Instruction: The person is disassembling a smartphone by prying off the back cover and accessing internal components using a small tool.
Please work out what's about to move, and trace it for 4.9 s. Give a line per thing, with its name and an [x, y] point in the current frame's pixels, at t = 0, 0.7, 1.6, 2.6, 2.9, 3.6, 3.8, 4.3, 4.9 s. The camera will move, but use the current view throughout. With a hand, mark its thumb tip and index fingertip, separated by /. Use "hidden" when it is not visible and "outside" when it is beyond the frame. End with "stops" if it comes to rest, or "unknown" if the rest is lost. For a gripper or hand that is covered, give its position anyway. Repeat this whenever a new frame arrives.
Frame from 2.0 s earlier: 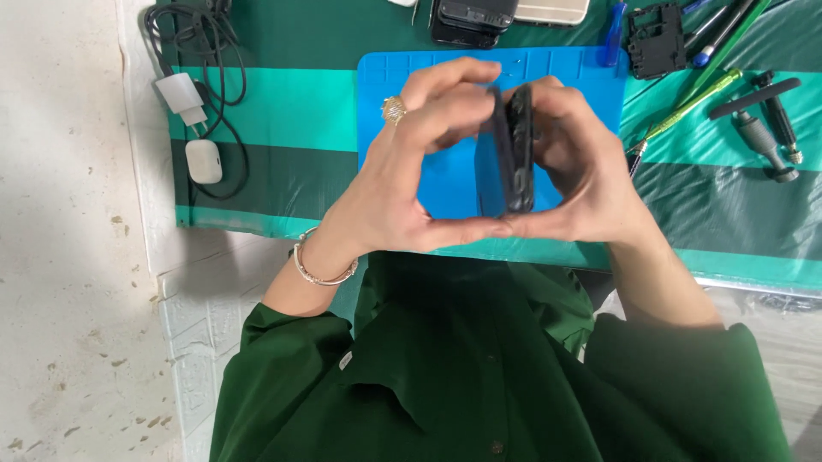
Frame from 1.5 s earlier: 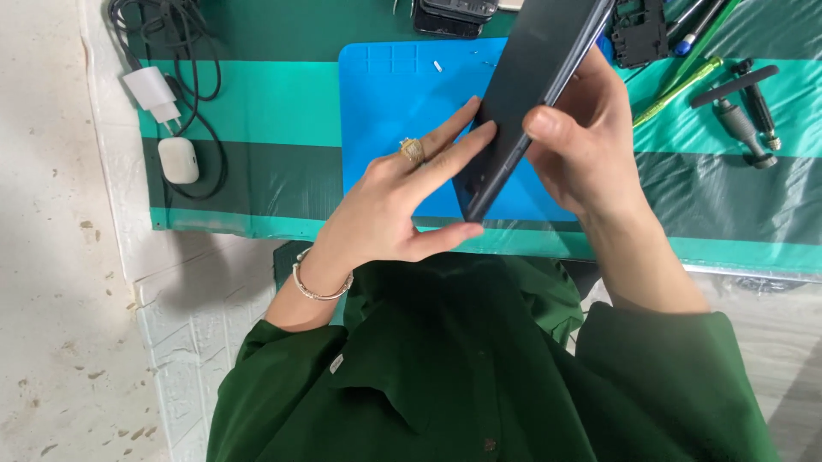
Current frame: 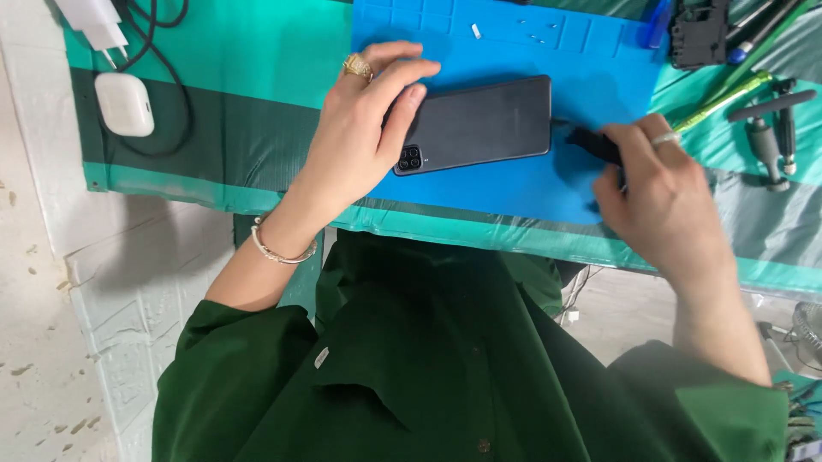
black smartphone: [473, 124] [497, 97] [476, 74] [459, 79] [460, 82] [453, 86] [450, 90] [447, 90] [443, 93]
black folding knife: [593, 142] [616, 144] [513, 99] [502, 104] [500, 102] [486, 92] [488, 93] [470, 98] [498, 98]
left hand: [416, 89]/[433, 70] [449, 130]/[459, 85] [428, 82]/[451, 73] [426, 81]/[460, 77] [423, 86]/[461, 79] [421, 85]/[456, 85] [420, 92]/[460, 80] [416, 87]/[449, 75] [409, 98]/[424, 114]
right hand: [615, 165]/[605, 129] [603, 154]/[591, 118] [534, 121]/[503, 79] [487, 109]/[487, 81] [482, 110]/[496, 84] [503, 60]/[499, 83] [507, 63]/[499, 82] [499, 76]/[486, 87] [515, 55]/[507, 84]

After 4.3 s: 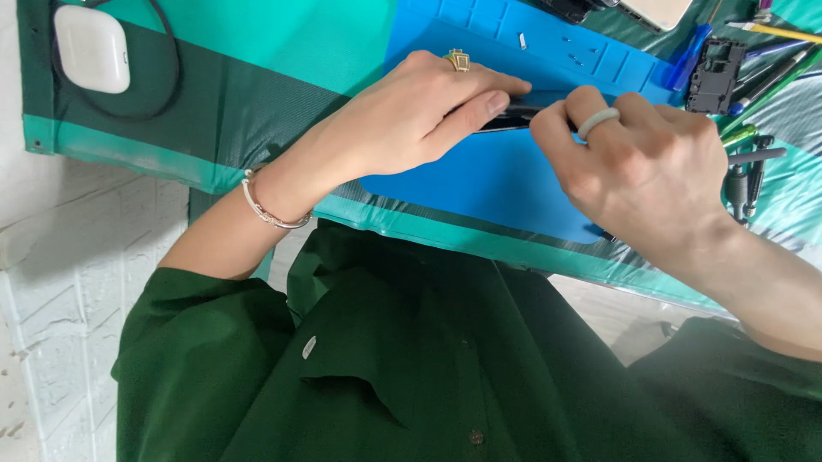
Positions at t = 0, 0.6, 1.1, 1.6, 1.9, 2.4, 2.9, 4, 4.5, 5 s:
black smartphone: [529, 109] [524, 112] [528, 112] [528, 111] [546, 108] [544, 108] [550, 109] [597, 135] [604, 293] [646, 286]
black folding knife: [537, 117] [556, 119] [559, 120] [566, 120] [579, 118] [571, 116] [577, 115] [693, 166] stops
left hand: [504, 102]/[526, 91] [494, 113]/[488, 126] [489, 115]/[518, 98] [490, 111]/[517, 101] [499, 110]/[521, 99] [501, 108]/[527, 95] [502, 109]/[528, 91] [522, 191]/[553, 134] [557, 256]/[613, 230] [569, 354]/[657, 227]
right hand: [581, 103]/[561, 110] [591, 81]/[575, 109] [603, 91]/[586, 113] [556, 131]/[620, 131] [577, 132]/[629, 122] [619, 78]/[649, 103] [590, 114]/[629, 123] [633, 166]/[682, 105] [572, 339]/[644, 255] [622, 367]/[691, 229]

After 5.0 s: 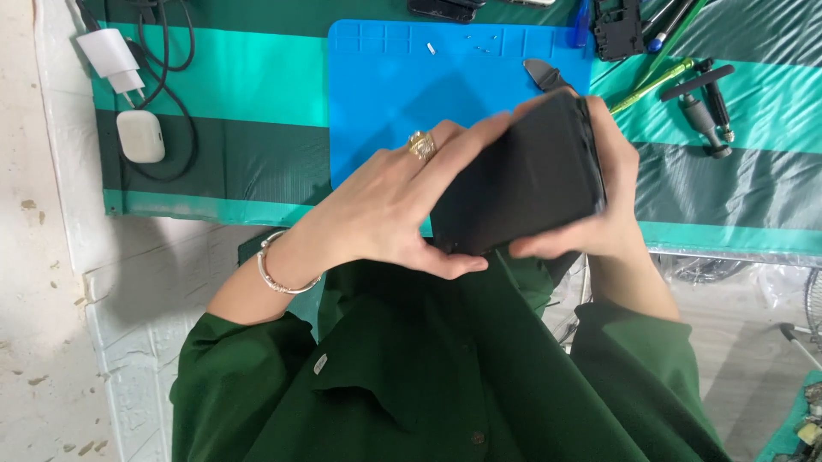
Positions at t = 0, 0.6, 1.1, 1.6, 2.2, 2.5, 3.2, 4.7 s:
black smartphone: [520, 177] [552, 78] [573, 40] [571, 42] [556, 48] [565, 38] [561, 64] [533, 118]
left hand: [490, 266]/[501, 122] [531, 158]/[539, 20] [506, 173]/[529, 85] [497, 167]/[521, 98] [470, 96]/[512, 57] [514, 144]/[552, 59] [478, 102]/[497, 57] [527, 181]/[535, 121]
right hand: [520, 255]/[541, 119] [527, 151]/[540, 34] [558, 96]/outside [541, 107]/outside [557, 69]/[542, 32] [615, 23]/outside [630, 35]/[546, 20] [520, 171]/[546, 79]

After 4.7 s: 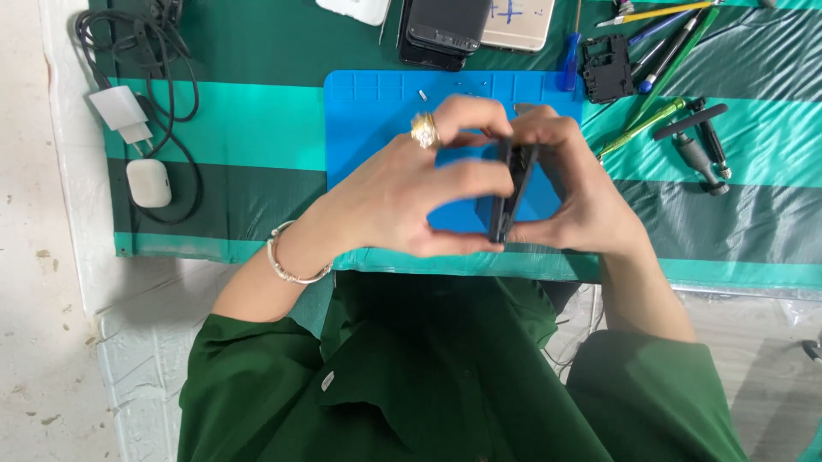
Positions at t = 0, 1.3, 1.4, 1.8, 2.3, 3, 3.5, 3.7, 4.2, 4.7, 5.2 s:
black smartphone: [509, 186] [527, 215] [537, 212] [529, 213] [521, 196] [525, 291] [539, 291] [521, 267] [504, 248] [519, 241] [523, 239]
left hand: [504, 246]/[507, 196] [529, 300]/[580, 249] [512, 265]/[562, 227] [517, 268]/[545, 222] [534, 258]/[556, 254] [530, 307]/[554, 258] [540, 338]/[555, 250] [511, 324]/[537, 222] [493, 294]/[515, 205] [493, 306]/[533, 213] [488, 279]/[545, 232]
right hand: [501, 232]/[520, 148] [569, 235]/[570, 228] [572, 277]/[570, 196] [518, 286]/[545, 210] [556, 251]/[565, 244] [517, 280]/[561, 264] [542, 354]/[556, 242] [512, 342]/[548, 217] [484, 307]/[529, 202] [520, 292]/[553, 200] [529, 256]/[549, 224]

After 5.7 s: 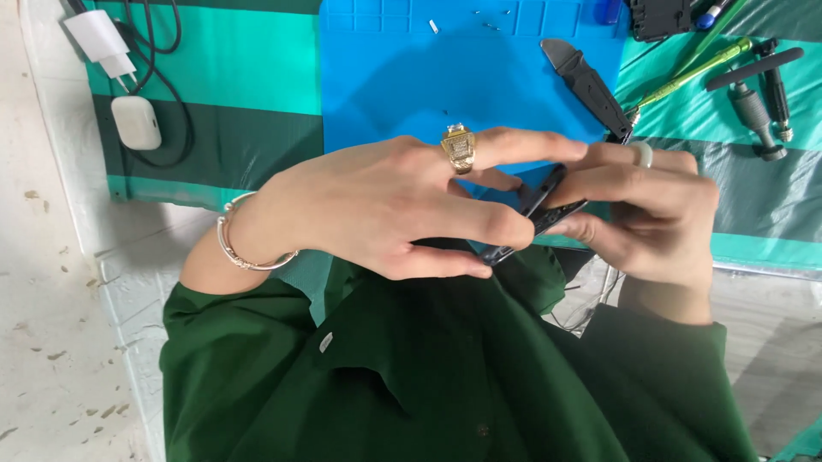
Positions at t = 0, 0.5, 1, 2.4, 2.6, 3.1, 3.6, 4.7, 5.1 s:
black smartphone: [533, 216] [511, 180] [506, 160] [501, 125] [477, 128] [449, 140] [505, 133] [508, 122] [514, 125]
left hand: [488, 265]/[511, 249] [516, 220]/[546, 181] [529, 177]/[528, 154] [511, 113]/[529, 13] [492, 115]/[507, 24] [463, 119]/[482, 52] [525, 218]/[510, 138] [550, 182]/[509, 150] [552, 182]/[506, 150]
right hand: [554, 229]/[550, 201] [554, 181]/[526, 107] [524, 172]/[522, 89] [524, 59]/[525, 39] [488, 73]/[503, 56] [483, 81]/[459, 41] [519, 190]/[507, 110] [507, 183]/[517, 104] [510, 187]/[515, 116]

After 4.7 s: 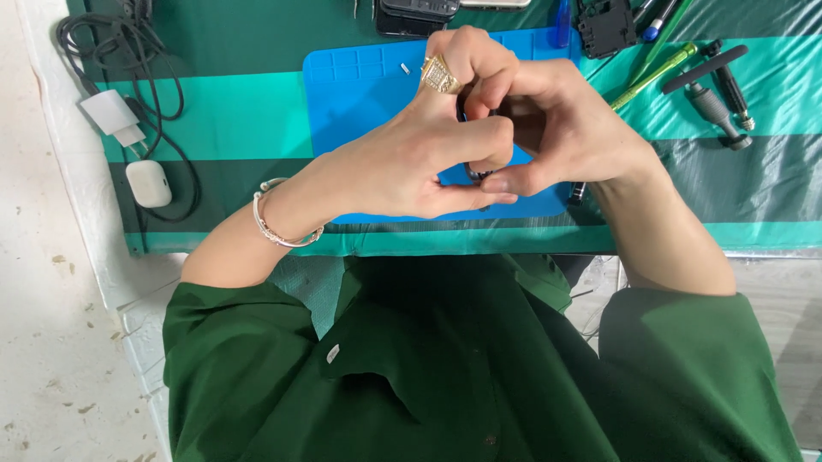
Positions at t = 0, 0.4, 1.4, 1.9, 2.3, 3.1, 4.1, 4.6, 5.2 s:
black smartphone: [478, 141] [483, 143] [457, 124] [460, 133] [450, 138] [458, 142] [500, 144] [487, 153] [294, 118]
left hand: [522, 190]/[478, 166] [524, 189]/[474, 166] [452, 157]/[444, 99] [452, 170]/[439, 116] [448, 171]/[432, 121] [460, 172]/[452, 125] [419, 225]/[401, 177] [436, 186]/[405, 147] [255, 131]/[267, 81]
right hand: [487, 196]/[484, 124] [490, 199]/[485, 135] [469, 145]/[475, 86] [462, 166]/[470, 112] [433, 179]/[456, 129] [435, 193]/[462, 139] [579, 156]/[591, 101] [627, 174]/[601, 116] [452, 221]/[439, 212]

